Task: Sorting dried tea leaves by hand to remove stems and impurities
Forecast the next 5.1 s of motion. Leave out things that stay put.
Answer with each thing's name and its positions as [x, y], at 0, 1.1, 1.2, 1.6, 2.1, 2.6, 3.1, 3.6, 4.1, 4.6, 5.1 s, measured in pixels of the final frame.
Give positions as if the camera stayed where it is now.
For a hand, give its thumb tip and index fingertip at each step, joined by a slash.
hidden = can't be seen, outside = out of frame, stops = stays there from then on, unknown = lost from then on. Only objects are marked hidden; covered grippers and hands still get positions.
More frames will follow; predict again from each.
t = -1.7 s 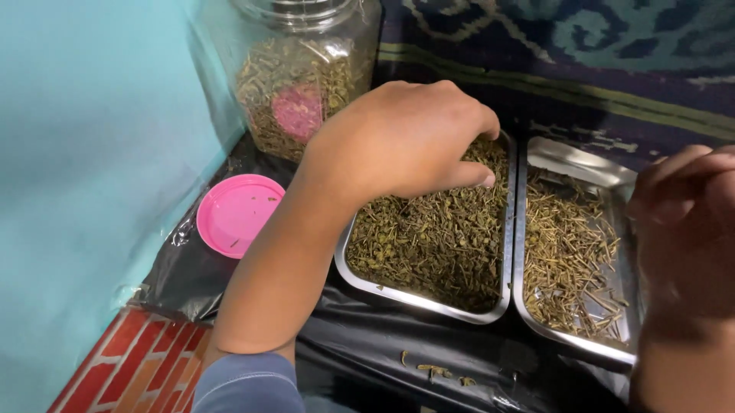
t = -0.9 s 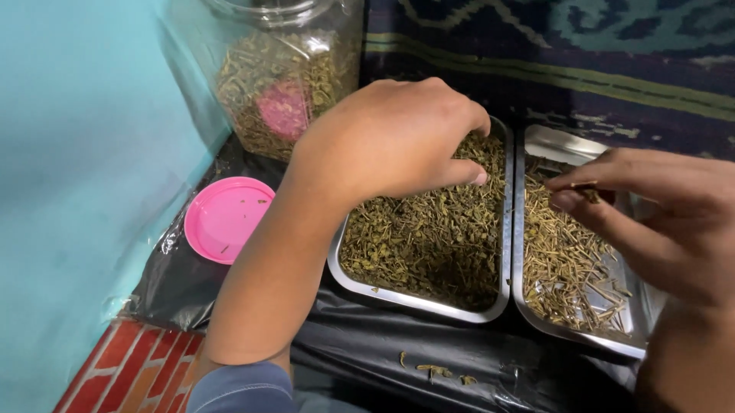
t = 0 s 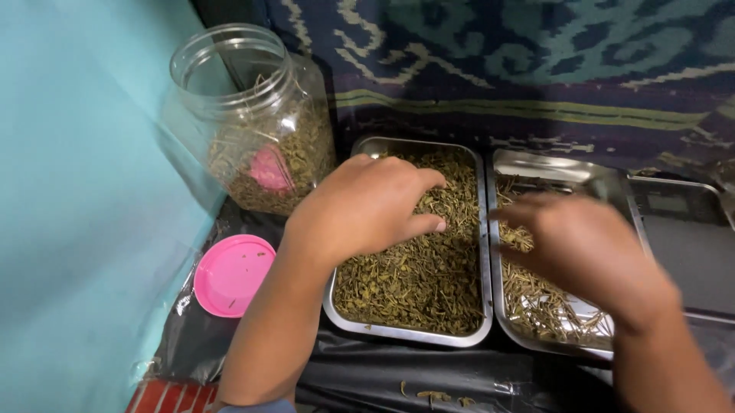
dried tea sprig: hidden hidden hidden hidden hidden hidden [437, 236] [446, 229] stops
left hand: [440, 230]/[445, 181] [449, 250]/[443, 216] [453, 251]/[437, 224] [453, 233]/[434, 218] [417, 212]/[424, 169] [420, 215]/[425, 164] [430, 231]/[424, 205] [433, 228]/[416, 232] [431, 227]/[419, 230] [402, 188]/[402, 191] [262, 73]/[260, 81]
right hand: [496, 253]/[488, 217] [458, 240]/[454, 222] [462, 240]/[456, 222] [480, 229]/[463, 211] [444, 259]/[442, 230] [402, 294]/[397, 281] [434, 250]/[426, 232] [442, 245]/[435, 235] [447, 240]/[440, 231] [451, 232]/[438, 229] [449, 238]/[443, 236]

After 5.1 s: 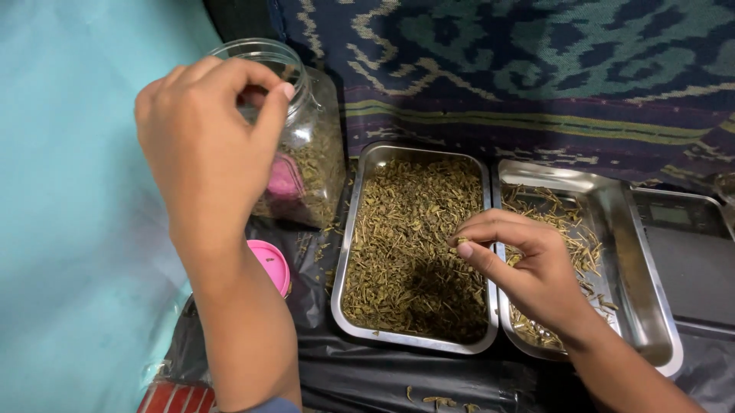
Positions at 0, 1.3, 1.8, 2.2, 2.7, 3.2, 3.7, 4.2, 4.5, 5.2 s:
left hand: [282, 90]/[280, 98] [470, 257]/[461, 236] [463, 255]/[448, 244] [272, 90]/[278, 98] [258, 54]/[246, 38] [393, 151]/[383, 140] [458, 196]/[435, 186] [480, 231]/[452, 221] [479, 235]/[462, 219] [473, 246]/[465, 218]
right hand: [458, 250]/[452, 248] [466, 250]/[459, 252] [468, 254]/[455, 259] [439, 269]/[425, 258] [436, 278]/[424, 264] [427, 287]/[418, 271] [415, 304]/[411, 274] [424, 292]/[417, 270] [435, 303]/[416, 263] [473, 323]/[449, 323]

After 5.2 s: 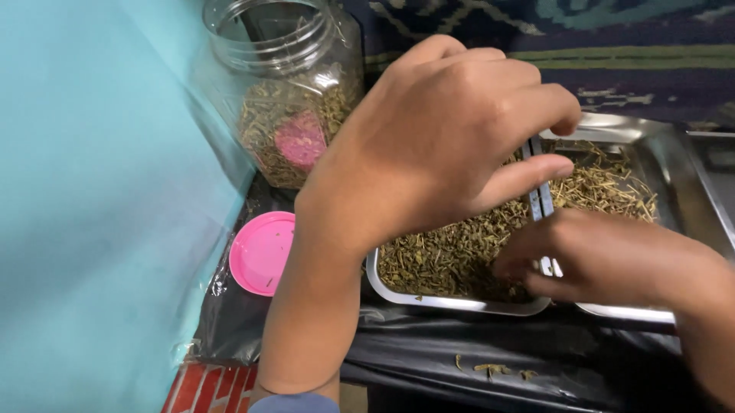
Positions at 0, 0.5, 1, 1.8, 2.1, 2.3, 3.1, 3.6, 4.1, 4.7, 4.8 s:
left hand: [555, 163]/[549, 126] [551, 155]/[535, 122] [555, 166]/[541, 124] [587, 45]/[581, 49] unknown
right hand: [530, 277]/[501, 281] [491, 284]/[447, 244] [528, 262]/[488, 223] [500, 284]/[473, 260] [506, 281]/[474, 247] [541, 290]/[503, 246] [572, 265]/[548, 215] [570, 269]/[546, 217] [568, 264]/[559, 214] [568, 273]/[549, 220] [569, 273]/[549, 220]

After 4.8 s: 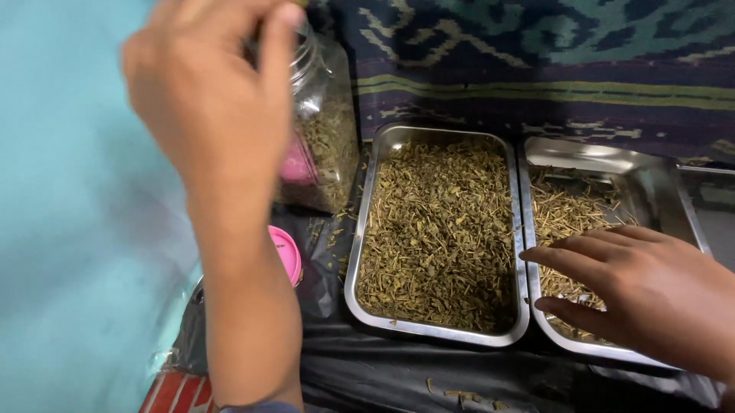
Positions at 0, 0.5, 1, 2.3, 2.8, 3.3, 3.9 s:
left hand: [288, 13]/[288, 20] [272, 21]/[246, 15] [433, 197]/[432, 137] [487, 261]/[467, 251] [502, 269]/[478, 264] [500, 250]/[475, 253] [479, 243]/[468, 221]
right hand: [544, 308]/[527, 254] [546, 313]/[523, 255] [504, 290]/[512, 256] [497, 282]/[486, 289] [500, 286]/[486, 288] [512, 279]/[494, 283] [499, 272]/[491, 259]

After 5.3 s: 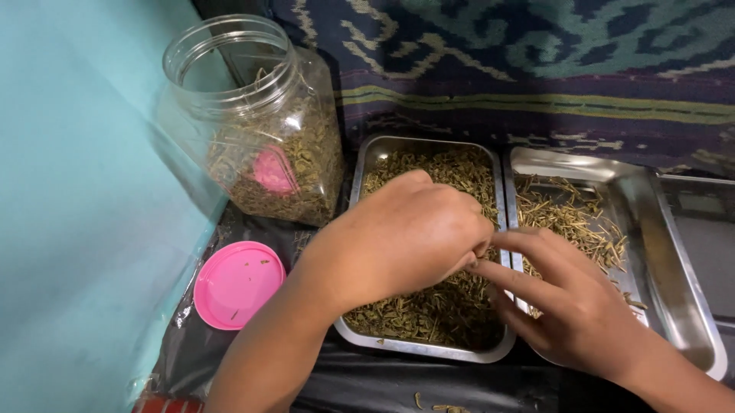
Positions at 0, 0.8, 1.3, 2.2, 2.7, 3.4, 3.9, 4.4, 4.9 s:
dried tea sprig: [471, 265] [508, 271] [519, 264] [520, 258] [586, 230] [544, 276] hidden hidden hidden
left hand: [474, 250]/[458, 261] [504, 262]/[478, 270] [500, 260]/[487, 258] [454, 253]/[452, 217] [446, 244]/[451, 197] [538, 291]/[513, 283] [255, 33]/[242, 30] [427, 211]/[429, 155] [426, 234]/[427, 171]
right hand: [498, 291]/[477, 265] [503, 286]/[511, 276] [526, 276]/[529, 269] [530, 274]/[529, 265] [590, 252]/[592, 234] [546, 297]/[540, 274] [521, 300]/[520, 281] [494, 303]/[503, 284] [449, 320]/[445, 288]

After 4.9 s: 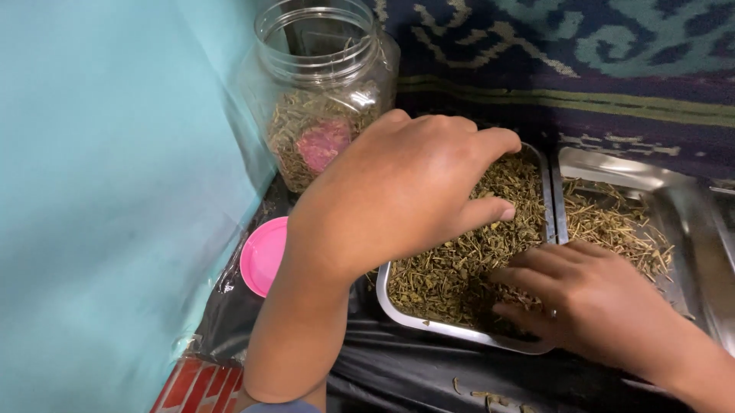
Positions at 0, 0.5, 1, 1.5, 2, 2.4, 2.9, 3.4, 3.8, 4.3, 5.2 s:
dried tea sprig: hidden hidden hidden hidden hidden hidden hidden hidden [507, 249] [537, 230] [547, 240]
left hand: [499, 212]/[506, 150] [502, 218]/[503, 157] [503, 215]/[497, 165] [512, 216]/[519, 155] [475, 195]/[458, 194] [486, 206]/[457, 202] [497, 212]/[481, 195] [506, 213]/[497, 188] [509, 216]/[504, 199] [530, 231]/[520, 233] [543, 232]/[522, 235]
right hand: [497, 310]/[494, 278] [490, 268]/[467, 248] [501, 305]/[482, 283] [541, 298]/[520, 240] [560, 305]/[537, 243] [533, 285]/[524, 232] [509, 311]/[491, 274] [535, 256]/[513, 232] [521, 254]/[523, 247] [542, 236]/[554, 231] [542, 251]/[563, 243]

